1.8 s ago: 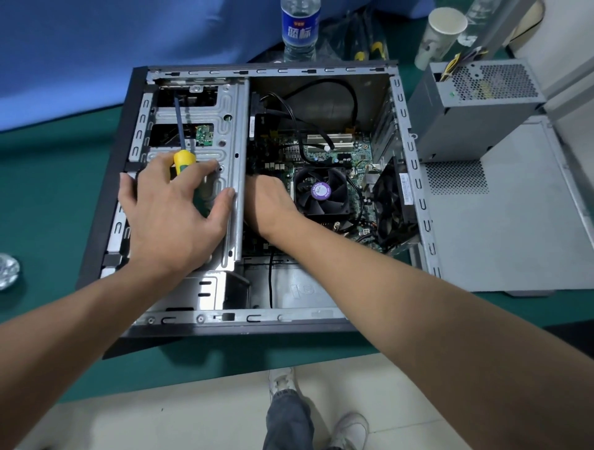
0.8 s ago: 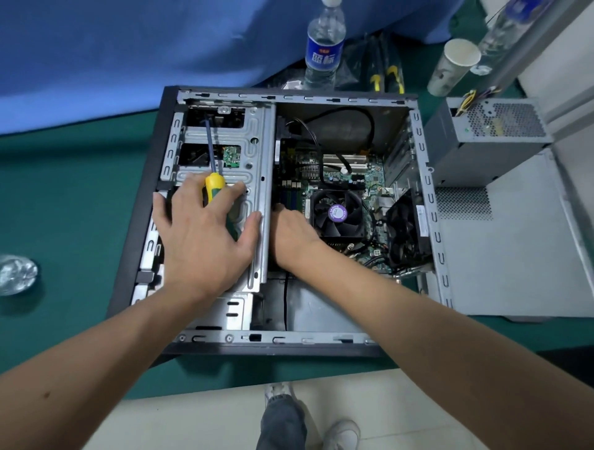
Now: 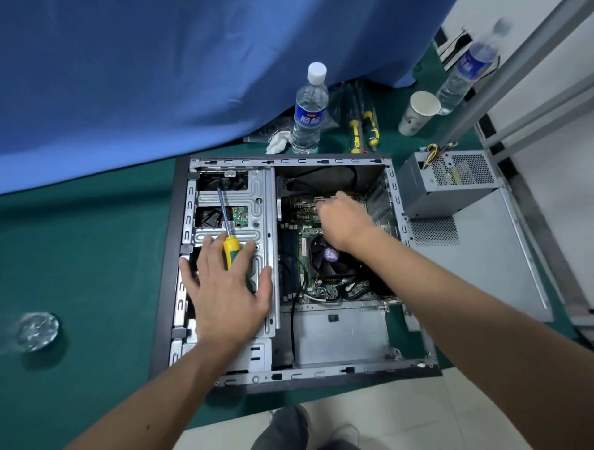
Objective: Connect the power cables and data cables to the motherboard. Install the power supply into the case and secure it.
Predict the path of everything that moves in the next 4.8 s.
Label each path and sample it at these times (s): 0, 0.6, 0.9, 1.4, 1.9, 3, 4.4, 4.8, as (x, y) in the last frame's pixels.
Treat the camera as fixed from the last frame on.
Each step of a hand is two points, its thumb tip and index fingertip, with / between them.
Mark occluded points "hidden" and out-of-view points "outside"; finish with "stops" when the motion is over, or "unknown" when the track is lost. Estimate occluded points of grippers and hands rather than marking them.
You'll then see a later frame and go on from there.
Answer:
yellow and black power cable bundle: (433, 153) (433, 153) (433, 153) (433, 153) (433, 153) (433, 153) (431, 156) (430, 169)
left hand: (265, 268)/(252, 245) (264, 269)/(252, 246) (262, 270)/(249, 247) (262, 270)/(251, 248) (262, 269)/(251, 247) (261, 266)/(251, 243) (403, 234)/(406, 167) (404, 238)/(400, 182)
right hand: (337, 220)/(328, 215) (284, 271)/(266, 257) (278, 282)/(254, 257) (298, 264)/(287, 242) (361, 244)/(371, 212) (365, 255)/(383, 222) (440, 202)/(431, 148) (439, 212)/(431, 157)

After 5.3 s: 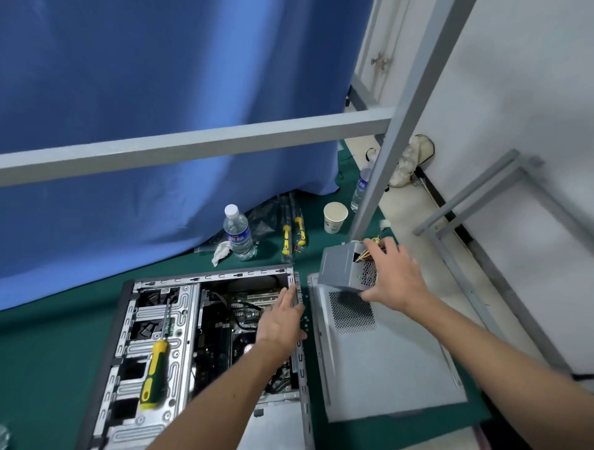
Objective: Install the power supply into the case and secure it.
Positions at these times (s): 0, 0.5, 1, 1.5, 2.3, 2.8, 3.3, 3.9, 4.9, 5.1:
grey power supply unit: (353, 266) (288, 273) (204, 312) (222, 283) (270, 331) (262, 356) (236, 344) (206, 358) (207, 360) (194, 359)
yellow and black power cable bundle: (370, 249) hidden hidden hidden (156, 266) (174, 258) (143, 256) (123, 279) (159, 293) (159, 291)
left hand: (301, 330)/(303, 298) (277, 317)/(260, 290) (156, 423)/(200, 319) (192, 358)/(170, 264) (279, 375)/(268, 260) (187, 300)/(178, 287) (154, 275)/(164, 272) (165, 295)/(150, 304) (174, 402)/(178, 322) (178, 406)/(162, 323)
right hand: (358, 296)/(364, 241) (305, 296)/(346, 231) (251, 351)/(262, 303) (273, 330)/(291, 297) (281, 360)/(288, 268) (275, 398)/(295, 304) (245, 401)/(277, 287) (208, 407)/(244, 298) (206, 408)/(239, 300) (204, 409)/(228, 296)

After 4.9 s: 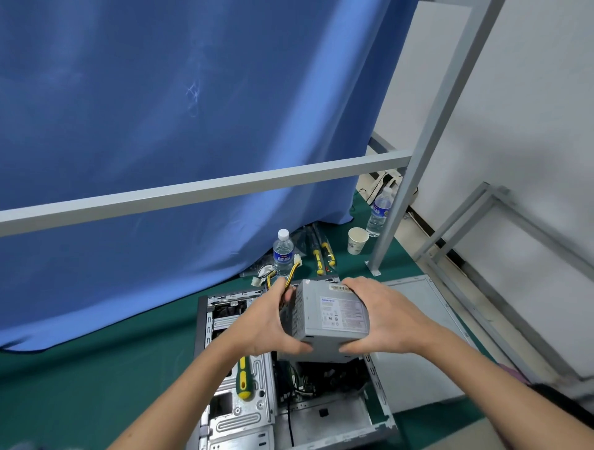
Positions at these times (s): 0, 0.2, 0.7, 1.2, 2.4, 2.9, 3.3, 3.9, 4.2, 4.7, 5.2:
grey power supply unit: (329, 320) (327, 314) (320, 312) (337, 339) (331, 340) (334, 362) (333, 387) (330, 403) (330, 405) stops
yellow and black power cable bundle: (286, 276) (297, 269) (286, 267) (273, 328) (278, 306) (282, 328) (283, 332) (283, 349) (284, 354) stops
left hand: (314, 350)/(296, 299) (327, 342)/(297, 294) (317, 338)/(288, 293) (273, 317)/(265, 325) (306, 334)/(296, 292) (302, 340)/(299, 325) (299, 360)/(299, 359) (312, 391)/(298, 381) (312, 391)/(298, 384) (309, 391)/(296, 388) (308, 383)/(296, 387)
right hand: (338, 351)/(337, 281) (339, 349)/(335, 275) (331, 342)/(325, 274) (350, 362)/(328, 285) (347, 352)/(327, 286) (350, 381)/(328, 306) (347, 410)/(327, 333) (345, 443)/(327, 362) (343, 445)/(326, 365) (342, 435)/(326, 368) (347, 429)/(328, 372)

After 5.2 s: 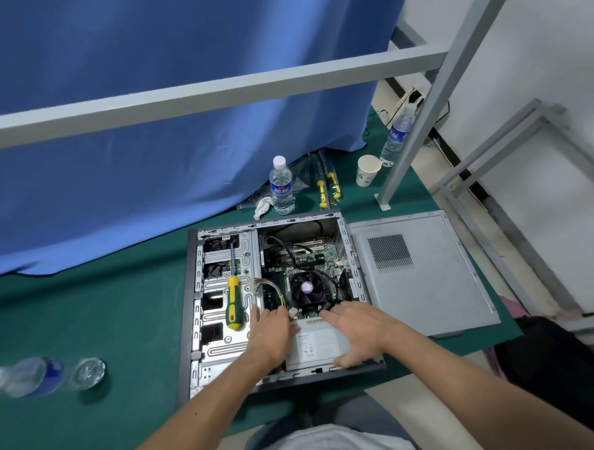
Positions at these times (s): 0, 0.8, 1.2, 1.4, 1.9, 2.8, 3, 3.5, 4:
grey power supply unit: (320, 343) (327, 340) (329, 341) (329, 340) (332, 340) (336, 340) (336, 338) (334, 340) (323, 339)
yellow and black power cable bundle: (277, 291) (280, 293) (284, 291) (289, 290) (297, 290) (302, 290) (301, 289) (294, 288) (284, 290)
left hand: (298, 319)/(287, 321) (325, 337)/(293, 321) (328, 335)/(296, 322) (327, 335)/(296, 323) (334, 335)/(304, 324) (334, 333)/(303, 319) (334, 332)/(302, 317) (322, 328)/(299, 318) (315, 330)/(291, 319)
right hand: (334, 362)/(320, 308) (349, 323)/(370, 296) (353, 321)/(367, 298) (349, 328)/(368, 295) (351, 329)/(366, 297) (353, 329)/(368, 296) (351, 328)/(367, 297) (343, 341)/(363, 307) (339, 327)/(353, 293)

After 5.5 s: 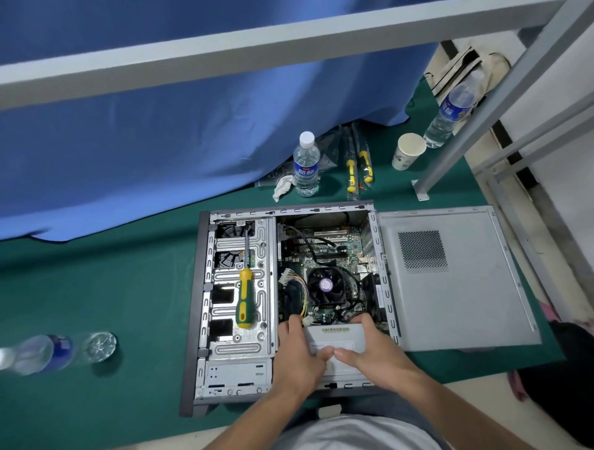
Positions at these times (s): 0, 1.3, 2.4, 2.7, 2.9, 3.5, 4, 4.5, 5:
grey power supply unit: (336, 349) (338, 357) (355, 359) stops
yellow and black power cable bundle: (301, 288) (315, 297) (342, 302) (345, 302) (344, 299) (350, 301) (354, 304) (345, 298) (350, 300)
left hand: (330, 343)/(310, 328) (328, 355)/(313, 335) (356, 363)/(329, 329) (357, 365)/(335, 332) (351, 365)/(338, 332) (355, 355)/(340, 331) (357, 355)/(343, 330) (356, 356)/(340, 328) (353, 359)/(338, 335)
right hand: (332, 349)/(347, 324) (333, 366)/(341, 334) (373, 297)/(382, 284) (372, 294)/(379, 281) (365, 269)/(379, 267) (366, 271)/(379, 272) (365, 272)/(382, 270) (372, 270)/(381, 271) (373, 269)/(382, 272)

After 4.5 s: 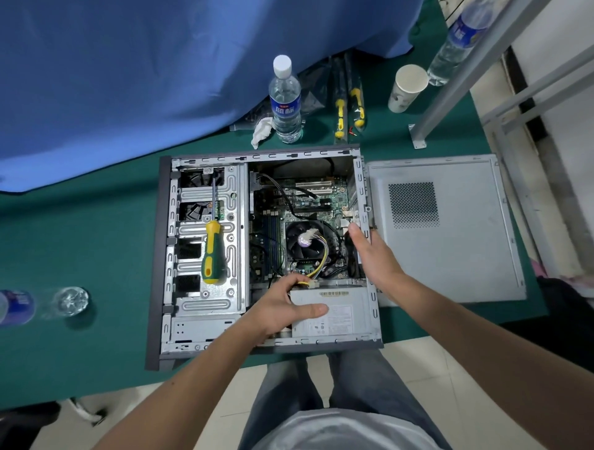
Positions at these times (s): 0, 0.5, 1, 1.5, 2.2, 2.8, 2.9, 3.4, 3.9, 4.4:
yellow and black power cable bundle: (322, 252) (328, 254) (327, 254) (297, 249) (287, 251) (293, 247) (291, 247) (290, 249) (282, 260) (291, 234)
left hand: (329, 311)/(315, 283) (326, 314)/(313, 290) (327, 313)/(313, 289) (299, 280)/(290, 283) (276, 260)/(275, 268) (283, 271)/(282, 261) (278, 268)/(277, 261) (280, 275)/(283, 267) (275, 272)/(278, 260) (309, 267)/(308, 251)
right hand: (353, 222)/(365, 224) (354, 221)/(366, 226) (354, 221)/(365, 226) (353, 222)/(372, 224) (352, 225)/(372, 227) (291, 241)/(303, 233) (297, 246)/(300, 241) (288, 266)/(289, 260) (319, 259)/(306, 250) (322, 262)/(316, 258)

